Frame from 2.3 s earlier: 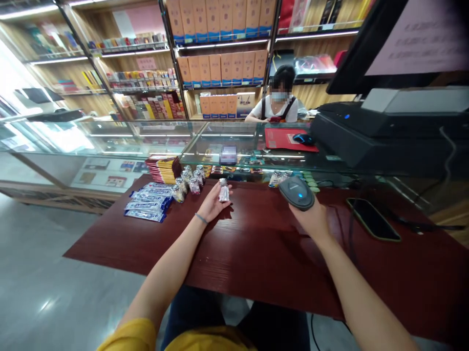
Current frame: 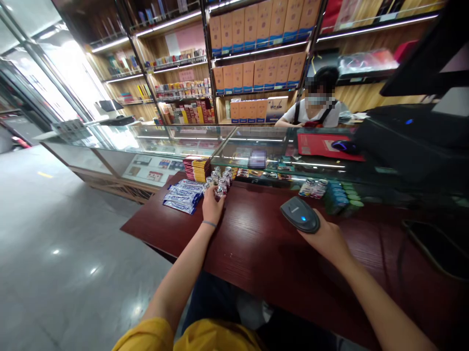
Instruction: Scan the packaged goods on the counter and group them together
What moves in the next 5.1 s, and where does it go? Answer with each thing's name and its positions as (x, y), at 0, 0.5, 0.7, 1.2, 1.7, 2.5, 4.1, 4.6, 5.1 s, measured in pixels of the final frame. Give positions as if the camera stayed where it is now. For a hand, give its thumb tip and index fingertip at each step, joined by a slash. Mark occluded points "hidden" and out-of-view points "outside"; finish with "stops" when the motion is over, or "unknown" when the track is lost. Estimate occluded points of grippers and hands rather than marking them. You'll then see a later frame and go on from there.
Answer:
gray handheld barcode scanner: (300, 214) (300, 216) (299, 216) (299, 216) (329, 203) (380, 200) (291, 227) (295, 222) (301, 218)
small yellow candy bottle: (307, 188) (307, 188) (307, 188) (307, 188) (309, 188) (311, 188) hidden (256, 197) (215, 196)
left hand: (223, 196)/(218, 187) (224, 195)/(220, 186) (224, 194)/(220, 184) (225, 194)/(221, 181) (252, 194)/(250, 183) (313, 196)/(313, 179) unknown
right hand: (300, 226)/(303, 217) (300, 227)/(302, 217) (299, 226)/(302, 217) (299, 226)/(302, 217) (322, 213)/(328, 204) (364, 207)/(369, 200) (296, 238)/(293, 226) (298, 234)/(296, 217) (300, 229)/(303, 216)

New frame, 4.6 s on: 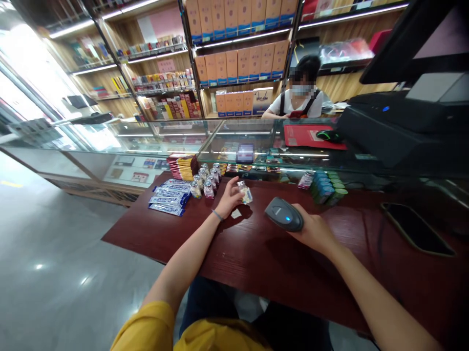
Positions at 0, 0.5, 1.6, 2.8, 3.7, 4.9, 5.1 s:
gray handheld barcode scanner: (284, 214) (290, 210) (291, 210) (370, 186) (368, 188) (279, 219) (280, 218)
small yellow candy bottle: (245, 193) (203, 195) (189, 195) stops
small pink candy bottle: (306, 180) (306, 180) (306, 180) (306, 180) (300, 178) (239, 192) (238, 192)
left hand: (245, 192)/(239, 178) (206, 199)/(199, 188) (197, 199)/(185, 187) (302, 183)/(296, 171) (306, 184)/(299, 175) (237, 189)/(239, 183) (238, 189)/(239, 183)
right hand: (287, 226)/(285, 210) (290, 221)/(291, 209) (291, 221)/(293, 209) (354, 195)/(359, 189) (353, 196)/(357, 189) (283, 230)/(281, 217) (285, 230)/(281, 215)

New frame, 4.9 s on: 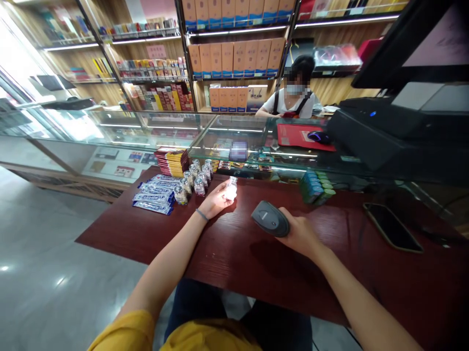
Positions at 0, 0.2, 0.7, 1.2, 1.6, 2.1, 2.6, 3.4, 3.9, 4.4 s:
gray handheld barcode scanner: (270, 218) (272, 218) (278, 213) (279, 211) (278, 212) (278, 213) (279, 211) (369, 190) (386, 193) (386, 193)
small pink candy bottle: (231, 190) (230, 190) (228, 187) (196, 196) stops
left hand: (230, 188)/(231, 181) (230, 187)/(232, 181) (232, 191)/(223, 172) (200, 202)/(192, 190) (200, 202)/(193, 190) (201, 202)/(194, 187) (206, 201)/(197, 188) (295, 197)/(296, 179) (313, 200)/(320, 184) (316, 201)/(321, 198)
right hand: (274, 230)/(273, 217) (276, 229)/(273, 215) (278, 223)/(278, 211) (278, 222)/(281, 211) (279, 223)/(281, 211) (278, 223)/(281, 211) (279, 221)/(281, 209) (353, 199)/(356, 196) (368, 202)/(373, 200) (368, 201)/(372, 200)

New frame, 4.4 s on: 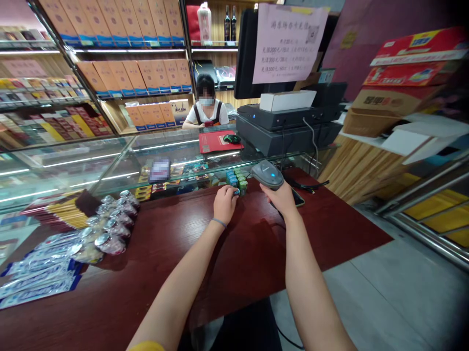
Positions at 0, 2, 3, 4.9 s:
gray handheld barcode scanner: (267, 175) (202, 228) (208, 220) (257, 177)
small blue gum pack: (236, 192) (157, 214) (143, 196) (145, 195)
left hand: (236, 196)/(238, 192) (161, 210)/(155, 202) (151, 194)/(142, 193) (225, 195)/(219, 183)
right hand: (260, 184)/(264, 182) (210, 236)/(204, 224) (213, 229)/(208, 217) (249, 188)/(254, 189)

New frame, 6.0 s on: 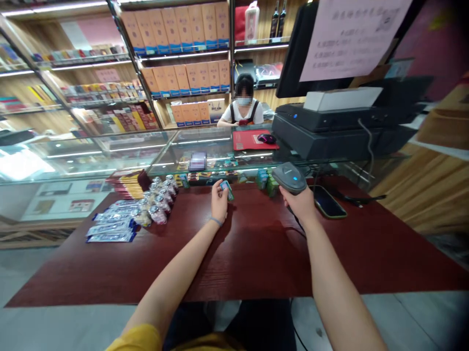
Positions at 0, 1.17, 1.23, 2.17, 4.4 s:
gray handheld barcode scanner: (289, 177) (229, 222) (226, 224) hidden (292, 177)
small blue gum pack: (227, 190) (193, 200) (193, 200) (182, 187) (183, 183)
left hand: (227, 188)/(222, 181) (191, 196)/(192, 190) (191, 196)/(191, 189) (188, 187)/(181, 184) (222, 183)/(216, 174)

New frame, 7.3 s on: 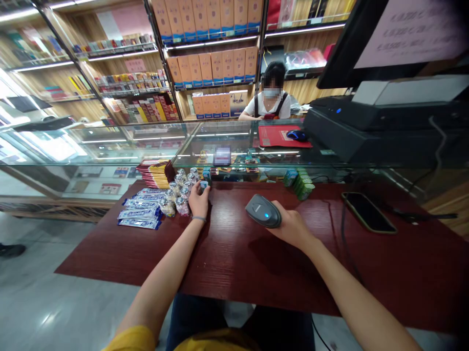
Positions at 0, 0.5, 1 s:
gray handheld barcode scanner: (263, 212) (269, 207) (280, 200)
right hand: (266, 221)/(267, 209) (272, 218)/(272, 207) (278, 210)/(282, 200)

